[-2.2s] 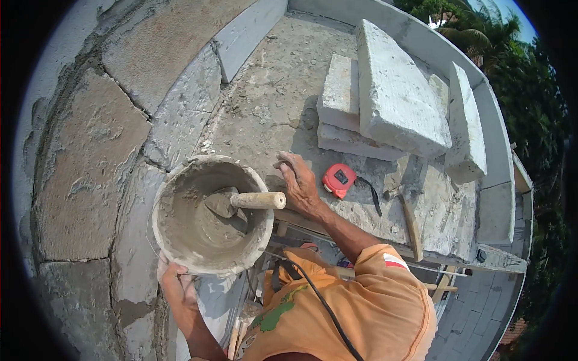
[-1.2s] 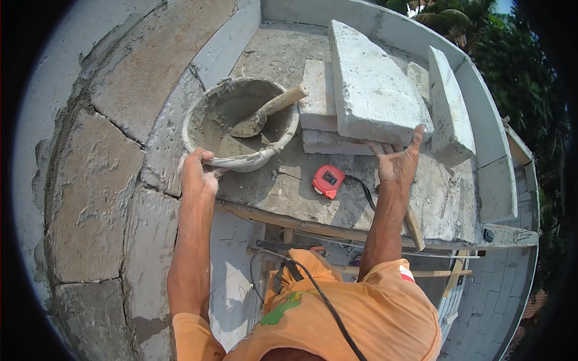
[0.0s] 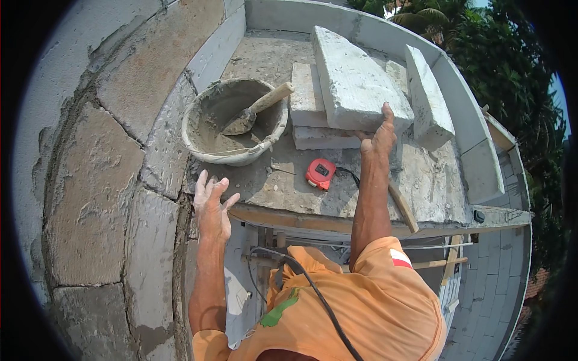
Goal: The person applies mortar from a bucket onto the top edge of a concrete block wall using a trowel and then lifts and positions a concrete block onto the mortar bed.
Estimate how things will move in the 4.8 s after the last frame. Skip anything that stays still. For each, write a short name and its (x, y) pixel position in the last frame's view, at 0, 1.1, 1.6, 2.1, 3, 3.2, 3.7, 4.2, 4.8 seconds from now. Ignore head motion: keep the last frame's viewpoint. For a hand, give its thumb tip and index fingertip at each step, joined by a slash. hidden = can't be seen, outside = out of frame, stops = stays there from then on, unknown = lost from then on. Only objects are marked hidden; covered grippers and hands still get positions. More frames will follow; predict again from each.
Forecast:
left hand: (222, 183)/(204, 173) (269, 340)/(267, 340) (337, 321)/(338, 320) (346, 306)/(350, 307) (351, 295)/(354, 294) (357, 291)/(360, 291) (357, 297)/(360, 296) (366, 282)/(368, 279) (369, 285)/(371, 281)
right hand: (386, 104)/(379, 114) (203, 242)/(200, 228) (190, 298)/(182, 291) (190, 332)/(183, 332) (182, 324)/(177, 326) (181, 320)/(175, 321) (206, 342)/(202, 345) (226, 341)/(223, 344) (249, 329)/(245, 330)

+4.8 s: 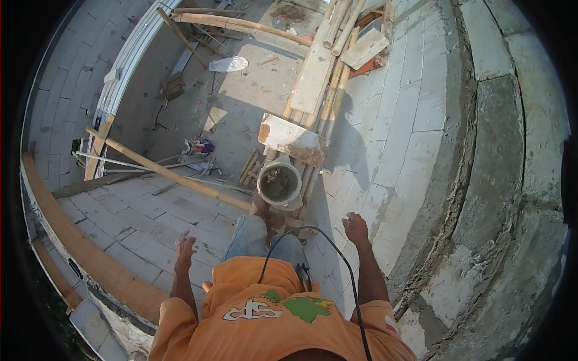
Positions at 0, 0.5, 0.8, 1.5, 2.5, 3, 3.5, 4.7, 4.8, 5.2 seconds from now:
left hand: (192, 239)/(188, 231) (187, 240)/(183, 234) (178, 256)/(170, 252) (178, 284)/(167, 281) (129, 302)/(116, 312) (133, 299)/(115, 310) (128, 300)/(114, 307) (134, 306)/(116, 314) stops
right hand: (344, 220)/(348, 216) (338, 224)/(342, 220) (337, 223)/(342, 219) (330, 208)/(334, 203) (329, 183)/(330, 182) (296, 182)/(299, 181) (269, 180)/(272, 175) (280, 200)/(282, 195) stops

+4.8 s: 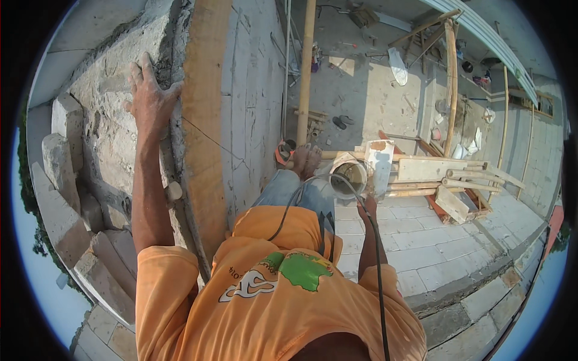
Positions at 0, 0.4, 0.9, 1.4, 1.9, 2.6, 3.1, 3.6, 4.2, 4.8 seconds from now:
reddish mortar bucket with wire handle: (348, 179) (348, 179) (348, 179) (344, 183) (348, 180) (371, 106) (57, 67) (77, 95) (80, 99) (80, 99)
left hand: (179, 82)/(146, 53) (175, 82)/(142, 55) (180, 88)/(148, 62) (246, 90)/(215, 57) (188, 81)/(147, 55) (187, 80)/(151, 53) (184, 72)/(155, 53) (182, 77)/(157, 49) (179, 80)/(148, 54) (165, 80)/(138, 57)
right hand: (356, 201)/(359, 200) (355, 202)/(357, 202) (361, 191)/(365, 190) (360, 171)/(366, 165) (357, 184)/(360, 188) (382, 99)/(374, 89) unknown

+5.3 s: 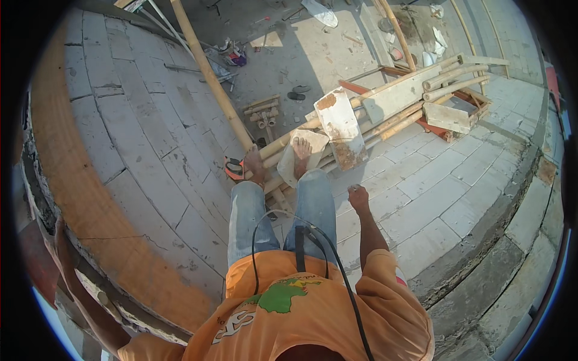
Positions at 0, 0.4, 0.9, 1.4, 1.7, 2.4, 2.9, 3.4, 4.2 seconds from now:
left hand: (59, 217)/(44, 211) (55, 216)/(42, 210) (56, 214)/(42, 210) (61, 202)/(38, 202) (67, 205)/(45, 204) (49, 174)/(44, 172) (47, 187)/(38, 187) outside outside
right hand: (349, 189)/(349, 190) (346, 183)/(348, 183) (349, 170)/(349, 172) (340, 136)/(338, 136) (233, 72)/(232, 71) unknown

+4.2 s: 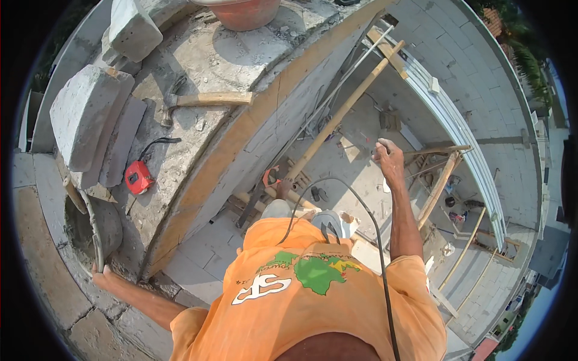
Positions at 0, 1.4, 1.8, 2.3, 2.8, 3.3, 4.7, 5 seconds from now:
grey mortar bucket with trowel: (93, 230) (387, 194) (397, 214) (382, 244) (358, 256) (343, 256) stops
left hand: (93, 267)/(93, 268) (383, 185)/(402, 173) (392, 207)/(406, 210) (357, 181)/(366, 171) (282, 138)/(281, 124) (300, 160)/(300, 148) (278, 157)/(279, 148) (264, 156)/(267, 148)
right hand: (378, 144)/(378, 140) (412, 190)/(424, 177) (407, 220)/(410, 218) (388, 245)/(385, 245) (361, 269)/(359, 267) (344, 264)/(343, 263) (313, 252)/(314, 256) (298, 260)/(299, 262)

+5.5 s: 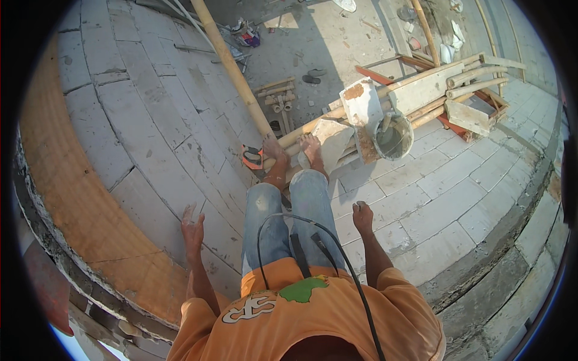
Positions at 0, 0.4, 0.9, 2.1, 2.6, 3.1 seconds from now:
right hand: (355, 205)/(358, 203) (355, 212)/(358, 210) (362, 198)/(366, 195) (352, 212)/(356, 210) (357, 229)/(360, 228) (358, 224)/(361, 223)

